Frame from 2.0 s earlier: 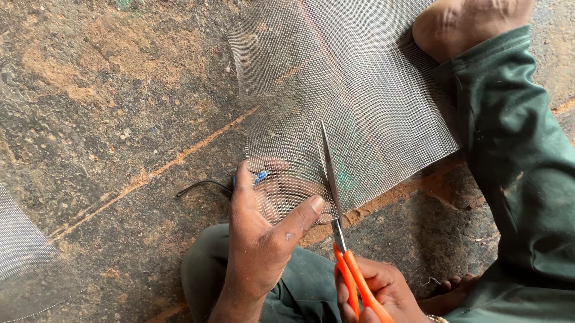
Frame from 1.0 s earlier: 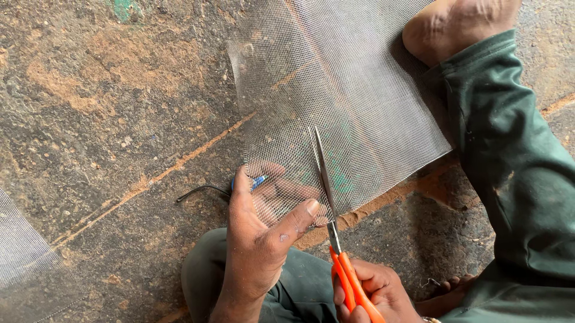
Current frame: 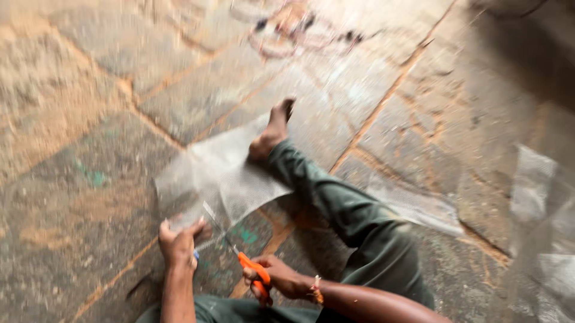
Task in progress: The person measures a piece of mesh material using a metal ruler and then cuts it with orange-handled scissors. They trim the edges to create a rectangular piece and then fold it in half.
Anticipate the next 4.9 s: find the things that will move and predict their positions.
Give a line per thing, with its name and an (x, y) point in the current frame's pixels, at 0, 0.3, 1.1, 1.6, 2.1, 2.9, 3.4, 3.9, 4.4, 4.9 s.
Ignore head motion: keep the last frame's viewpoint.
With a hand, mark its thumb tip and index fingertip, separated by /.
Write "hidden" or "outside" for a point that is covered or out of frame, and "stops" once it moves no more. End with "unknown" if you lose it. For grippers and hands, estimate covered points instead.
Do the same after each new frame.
orange-handled scissors: (236, 251) (241, 264) (258, 289) (265, 309) (256, 304) (259, 312) (261, 316) (262, 315) (255, 297) (256, 298)
wire mesh sheet: (225, 178) (222, 185) (237, 219) (229, 225) (227, 232) (228, 231) stops
left hand: (201, 220)/(183, 215) (205, 227)/(182, 220) (224, 267)/(205, 255) (217, 269)/(196, 250) (219, 277)/(189, 263) (217, 277)/(188, 262) (218, 279)/(188, 266) (217, 279)/(189, 265) (217, 280)/(193, 265) (217, 278)/(194, 261)
right hand: (244, 270)/(250, 280) (246, 268)/(255, 291) (273, 319)/outside outside outside outside outside outside outside outside

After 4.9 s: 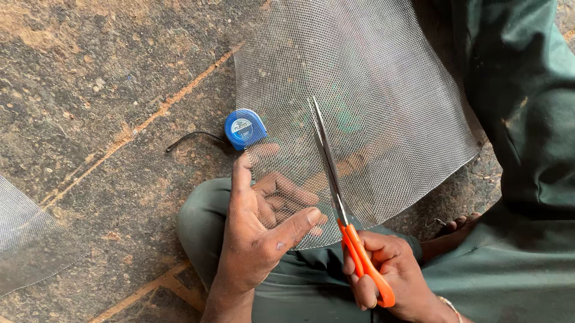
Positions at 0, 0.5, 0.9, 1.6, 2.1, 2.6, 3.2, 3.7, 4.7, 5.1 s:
orange-handled scissors: (341, 208) (342, 202) (350, 186) (350, 188) (353, 193) (348, 193) (347, 194) (346, 195) (345, 205) (341, 204)
wire mesh sheet: (349, 117) (352, 113) (355, 92) (346, 99) (347, 101) (350, 101) (352, 102) (353, 100) (350, 103) (351, 106)
left hand: (314, 209)/(269, 145) (310, 204)/(277, 145) (296, 137)/(284, 104) (305, 151)/(251, 112) (306, 152)/(279, 100) (308, 155)/(278, 105) (305, 160)/(280, 105) (308, 160)/(275, 107) (304, 162)/(280, 112) (306, 164)/(280, 112)
right hand: (346, 273)/(352, 270) (348, 269)/(355, 261) (361, 255)/(361, 243) (362, 252)/(362, 250) (375, 243)/(358, 246) (377, 232)/(354, 235) (379, 247)/(351, 244) (364, 248)/(350, 245) (362, 251)/(344, 255) (362, 230)/(345, 246)

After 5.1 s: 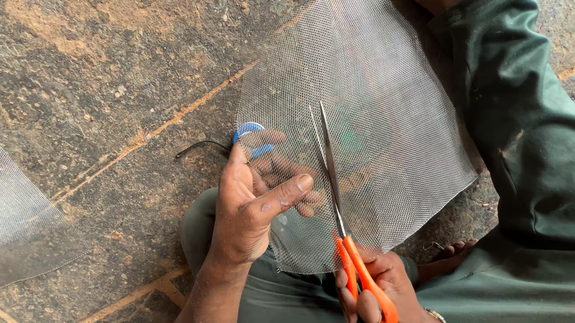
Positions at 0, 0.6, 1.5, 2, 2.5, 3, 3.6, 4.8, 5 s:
orange-handled scissors: (340, 222) (340, 220) (344, 215) (340, 212) (380, 230) (424, 249) (386, 230) (338, 197) (339, 198)
left hand: (307, 181)/(285, 130) (307, 181)/(282, 122) (306, 179)/(283, 124) (300, 175)/(279, 125) (300, 174)/(281, 131) (292, 172)/(278, 133) (292, 179)/(278, 127) (299, 185)/(287, 143) (297, 187)/(286, 143)
right hand: (359, 249)/(341, 263) (367, 254)/(345, 269) (363, 269)/(354, 246) (358, 274)/(343, 257) unknown

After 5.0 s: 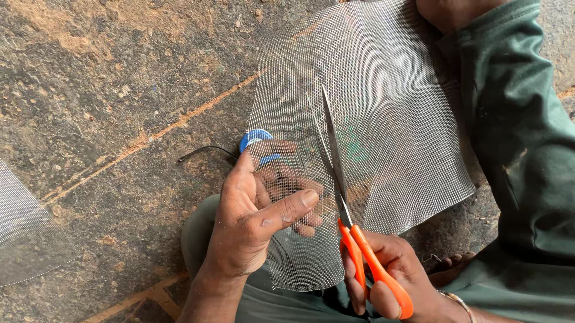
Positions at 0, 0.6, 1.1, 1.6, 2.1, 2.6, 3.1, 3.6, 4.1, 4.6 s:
orange-handled scissors: (344, 210) (341, 208) (339, 203) (353, 197) (340, 183) (342, 185) (340, 199) (344, 206) (341, 212) (338, 216)
wire mesh sheet: (358, 135) (358, 133) (359, 135) (375, 157) (369, 139) (369, 133) (361, 114) (363, 115) (365, 120) (369, 124)
left hand: (310, 199)/(296, 153) (307, 197)/(293, 151) (306, 197)/(294, 148) (336, 212)/(310, 166) (271, 148)/(284, 133) (294, 137)/(279, 112) (299, 140)/(285, 116) (308, 155)/(293, 134) (315, 164)/(297, 139) (317, 168)/(302, 146)
right hand: (364, 275)/(349, 271) (352, 268)/(340, 258) (358, 270)/(343, 260) (395, 269)/(349, 248) (366, 252)/(344, 234) (372, 254)/(336, 229) (357, 253)/(341, 250) (386, 261)/(341, 240) (380, 271)/(349, 242) (369, 281)/(345, 238)

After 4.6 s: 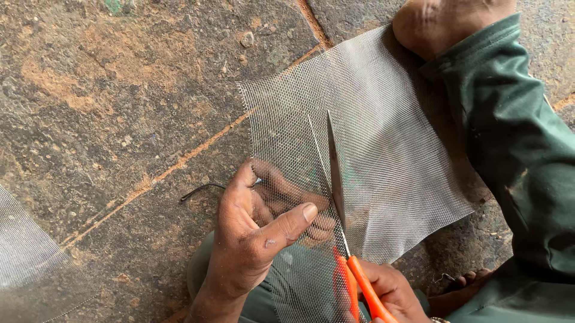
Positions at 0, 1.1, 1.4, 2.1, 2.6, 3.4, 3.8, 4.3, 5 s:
orange-handled scissors: (343, 241) (331, 242) (334, 242) (334, 250) (331, 249) (333, 257) (331, 255) (329, 258) (325, 260)
wire mesh sheet: (356, 163) (368, 160) (373, 161) stops
left hand: (307, 212)/(293, 188) (304, 173)/(293, 145) (314, 189)/(295, 164) (318, 196)/(299, 176) (312, 194)/(294, 175) (311, 199)/(294, 180) (314, 198)/(296, 180) (311, 200)/(295, 180) (316, 198)/(296, 181)
right hand: (379, 310)/(353, 263) (357, 312)/(328, 267) (370, 317)/(329, 275) (362, 315)/(324, 297) (363, 314)/(333, 306) (357, 314)/(332, 309) (356, 316)/(327, 286) (362, 317)/(328, 294) (351, 318)/(323, 282)

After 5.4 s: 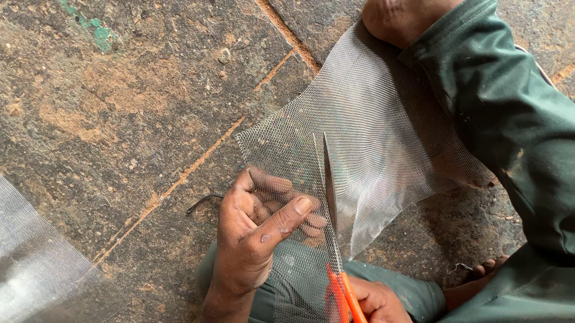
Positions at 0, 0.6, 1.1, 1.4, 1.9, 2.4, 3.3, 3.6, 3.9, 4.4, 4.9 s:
orange-handled scissors: (334, 257) (336, 233) (335, 235) (337, 237) (334, 243) (332, 236) (329, 232) (330, 234) (411, 307) outside (433, 275)
wire mesh sheet: (359, 161) (362, 158) (361, 159) (362, 158) (361, 159) (360, 159) (357, 160) (346, 168) (339, 144) (343, 121) (364, 146)
left hand: (299, 201)/(285, 185) (305, 202)/(291, 186) (303, 202)/(288, 187) (301, 201)/(287, 185) (301, 203)/(287, 187) (300, 202)/(284, 187) (297, 191)/(288, 168) (283, 168)/(270, 146) (289, 150)/(285, 141) (301, 152)/(289, 141) (294, 160)/(287, 148)
right hand: (380, 309)/(334, 281) (375, 302)/(334, 290) (367, 308)/(334, 299) (379, 304)/(334, 292) (373, 310)/(343, 305) (372, 298)/(333, 285) (360, 297)/(331, 285) (340, 293)/(335, 275) outside outside outside/(416, 312)

